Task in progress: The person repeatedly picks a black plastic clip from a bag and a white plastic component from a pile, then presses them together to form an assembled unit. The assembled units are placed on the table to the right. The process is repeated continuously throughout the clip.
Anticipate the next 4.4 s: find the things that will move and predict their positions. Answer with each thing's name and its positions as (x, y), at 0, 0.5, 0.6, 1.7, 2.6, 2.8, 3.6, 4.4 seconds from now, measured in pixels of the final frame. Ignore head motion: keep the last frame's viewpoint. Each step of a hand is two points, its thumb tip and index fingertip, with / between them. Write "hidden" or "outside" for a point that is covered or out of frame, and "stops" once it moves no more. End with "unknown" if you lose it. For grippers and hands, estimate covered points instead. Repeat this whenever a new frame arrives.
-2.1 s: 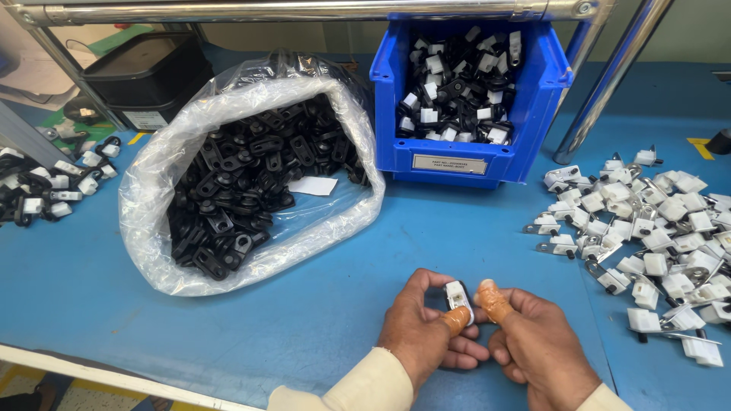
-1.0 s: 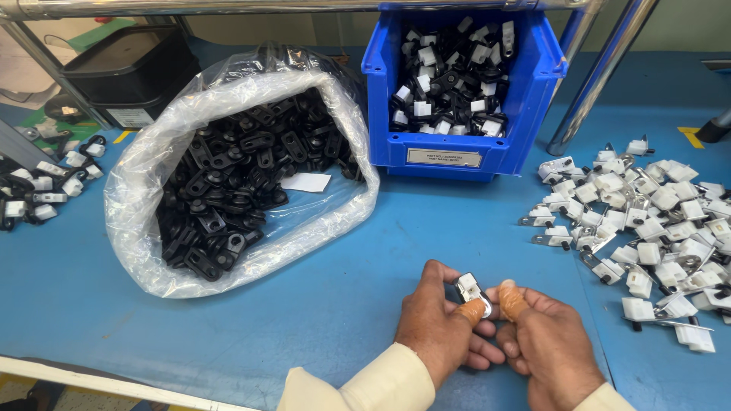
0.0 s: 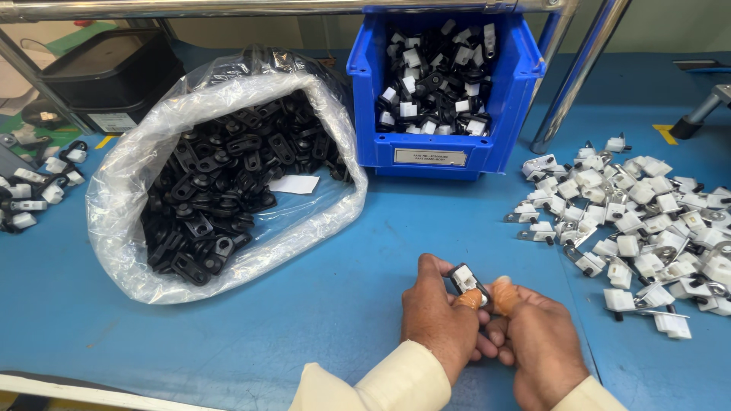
black clip with white plastic component: (467, 283) (470, 275) (468, 273) (494, 285) (493, 294) (490, 298) (485, 307) (483, 305)
left hand: (474, 294)/(454, 271) (482, 285)/(457, 265) (483, 284)/(457, 267) (487, 273)/(492, 290) (494, 294)/(486, 303) (501, 299)/(484, 307) (501, 309)/(478, 309) (486, 325)/(470, 302)
right hand: (500, 287)/(484, 295) (503, 281)/(487, 304) (503, 284)/(488, 305) (513, 282)/(500, 289) (514, 287)/(501, 299) (514, 285)/(500, 298) (508, 292)/(495, 292) (501, 292)/(494, 295)

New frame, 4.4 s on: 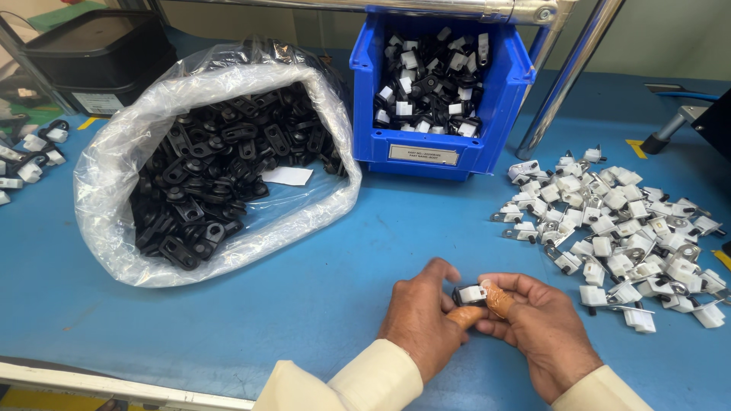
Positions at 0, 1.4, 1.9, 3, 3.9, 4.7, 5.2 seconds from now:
white plastic component with metal tab: (593, 296) (598, 298) (590, 286) (478, 271) (481, 269) (486, 276) (485, 269)
black plastic clip: hidden hidden hidden hidden hidden (388, 249) (443, 295)
left hand: (474, 312)/(459, 291) (393, 304)/(392, 305) (391, 307)/(391, 309) (247, 153)/(255, 148) (270, 178)/(265, 159) (384, 253)/(378, 247) (441, 288)/(429, 269)
right hand: (488, 283)/(481, 287) (590, 318)/(610, 293) (565, 300)/(582, 268) (473, 286)/(486, 259) (474, 284)/(484, 257) (478, 294)/(489, 268) (480, 286)/(486, 264)

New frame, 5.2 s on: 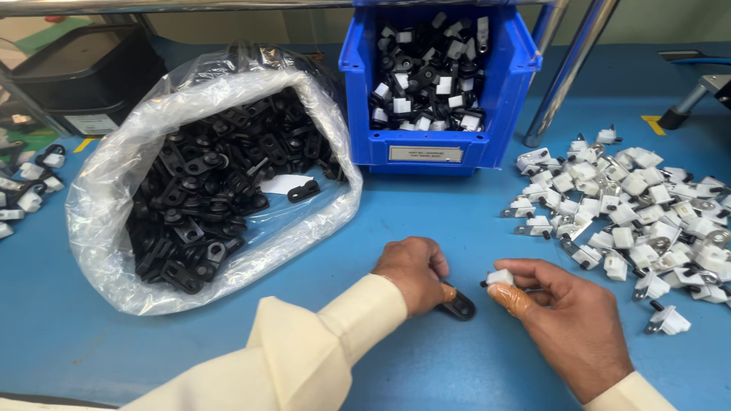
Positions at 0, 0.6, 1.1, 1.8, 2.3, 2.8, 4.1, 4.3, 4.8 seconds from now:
white plastic component with metal tab: (499, 279) (481, 289) (474, 293) (468, 288) (466, 283) (465, 282) (472, 298) stops
black plastic clip: (456, 304) (469, 309) (461, 299) (463, 305) (466, 304) (469, 302) (469, 311) (466, 306) (465, 303)
left hand: (453, 296)/(439, 277) (458, 296)/(440, 290) (451, 295)/(446, 306) (453, 301)/(440, 302) (469, 302)/(451, 313) (469, 303)/(451, 311) (469, 312)/(462, 299) (478, 315)/(461, 300) (474, 301)/(464, 318)
right hand: (494, 293)/(499, 268) (474, 297)/(484, 271) (466, 301)/(475, 276) (461, 299)/(464, 275) (469, 286)/(461, 271) (471, 283)/(461, 271) (464, 280)/(469, 291) (468, 280)/(471, 292) (476, 282)/(475, 291)

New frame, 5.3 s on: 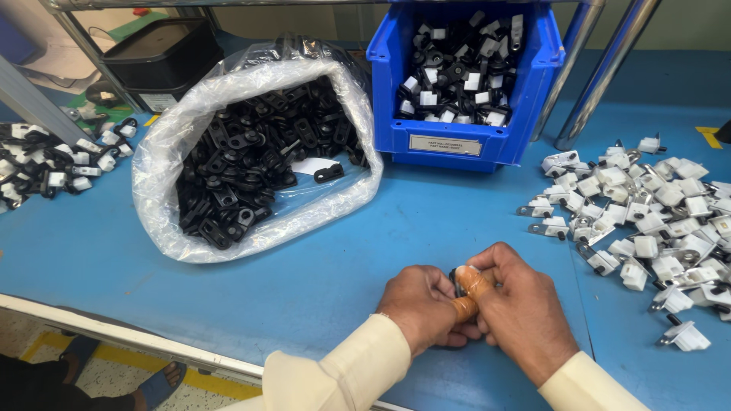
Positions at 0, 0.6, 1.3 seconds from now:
left hand: (472, 297)/(460, 301) (465, 306)/(457, 275) (463, 301)/(458, 281)
right hand: (460, 273)/(468, 277) (474, 278)/(473, 296) (487, 300)/(484, 292)

